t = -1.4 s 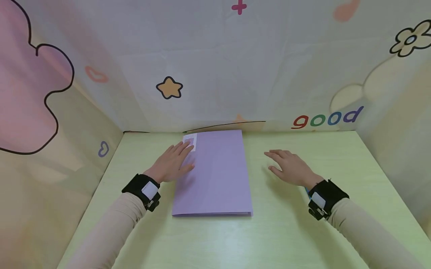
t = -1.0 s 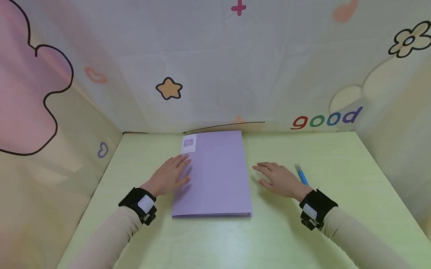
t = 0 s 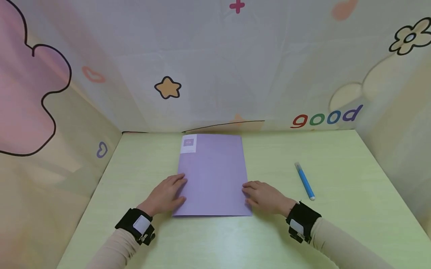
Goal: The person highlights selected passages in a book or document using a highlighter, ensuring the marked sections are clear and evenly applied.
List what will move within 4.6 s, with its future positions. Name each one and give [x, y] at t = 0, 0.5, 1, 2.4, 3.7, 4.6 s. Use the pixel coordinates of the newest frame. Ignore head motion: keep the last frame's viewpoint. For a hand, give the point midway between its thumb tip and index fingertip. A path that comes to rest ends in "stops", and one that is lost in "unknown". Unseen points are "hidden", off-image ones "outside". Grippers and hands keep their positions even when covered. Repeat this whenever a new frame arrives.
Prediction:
purple document folder: [212, 174] [213, 174] [217, 175] [242, 181] [252, 183] [253, 181]
left hand: [190, 185] [191, 185] [196, 186] [220, 191] [229, 193] [245, 202]
right hand: [246, 191] [245, 191] [250, 192] [275, 197] [285, 198] [297, 194]

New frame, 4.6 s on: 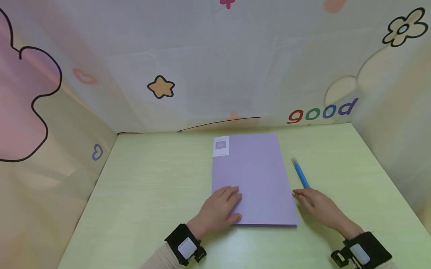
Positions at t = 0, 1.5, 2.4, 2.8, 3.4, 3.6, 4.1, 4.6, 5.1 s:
purple document folder: [250, 179] [251, 177] [246, 175] [239, 178] [219, 178] [217, 179] [212, 179] [211, 181] [211, 183]
left hand: [242, 200] [249, 210] [236, 205] [218, 203] [185, 200] [180, 203] [178, 201] [180, 205] [181, 210]
right hand: [294, 190] [284, 207] [281, 209] [279, 208] unknown

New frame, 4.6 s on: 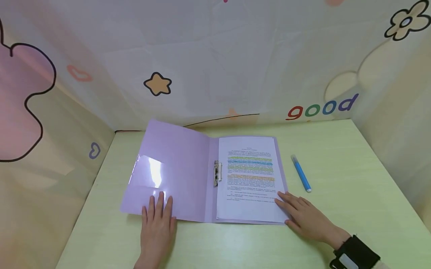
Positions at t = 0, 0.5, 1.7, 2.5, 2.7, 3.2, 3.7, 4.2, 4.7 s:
left hand: [179, 203] [180, 208] [193, 193] [201, 192] [201, 192] [201, 192] [205, 191] stops
right hand: [279, 206] [279, 205] [266, 199] [233, 196] [230, 196] [229, 198] [226, 197] stops

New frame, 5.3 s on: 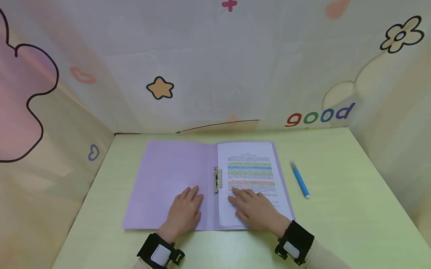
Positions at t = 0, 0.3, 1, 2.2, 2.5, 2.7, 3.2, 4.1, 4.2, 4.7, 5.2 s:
blue highlighter: [300, 180] [300, 180] hidden [297, 173] [297, 173] [295, 175] [288, 177] [238, 216] [237, 217] [234, 219] [234, 221]
translucent highlighter cap: [292, 164] [292, 164] [292, 164] [292, 166] [290, 167] [288, 168] [277, 174] [229, 217] hidden hidden hidden
left hand: [205, 198] [204, 196] [207, 200] [211, 206] [212, 206] [212, 206] [215, 207] [235, 211] [234, 212] [231, 214] [232, 217]
right hand: [234, 200] [242, 198] [279, 176] [298, 174] [297, 174] [296, 174] [287, 175] [241, 208] [240, 210] [236, 213] [233, 216]

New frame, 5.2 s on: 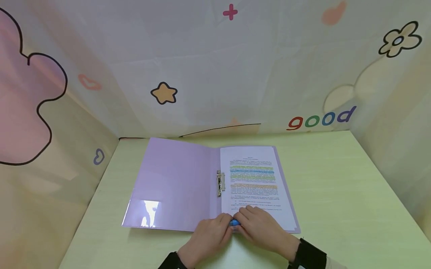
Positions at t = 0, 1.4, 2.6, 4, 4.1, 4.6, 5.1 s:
blue highlighter: [236, 223] [238, 224] [257, 203] [263, 193] stops
left hand: [234, 219] [232, 223] [229, 227] [232, 236] [232, 236] [234, 237] [233, 232]
right hand: [236, 218] [238, 220] [258, 200] [264, 191] stops

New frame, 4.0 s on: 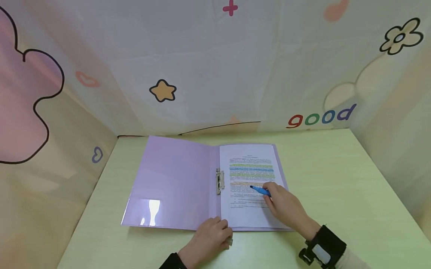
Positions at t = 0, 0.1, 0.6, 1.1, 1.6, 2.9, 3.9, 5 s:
blue highlighter: [263, 191] [263, 191] [262, 190] [262, 190] [264, 190] [260, 188] [253, 189] [244, 187]
left hand: [232, 234] [232, 234] [234, 235] [233, 231] [231, 225] [229, 219] [229, 213] [228, 210]
right hand: [263, 190] [263, 190] [263, 188] [265, 187] [264, 189] [259, 187] [251, 188] [245, 185]

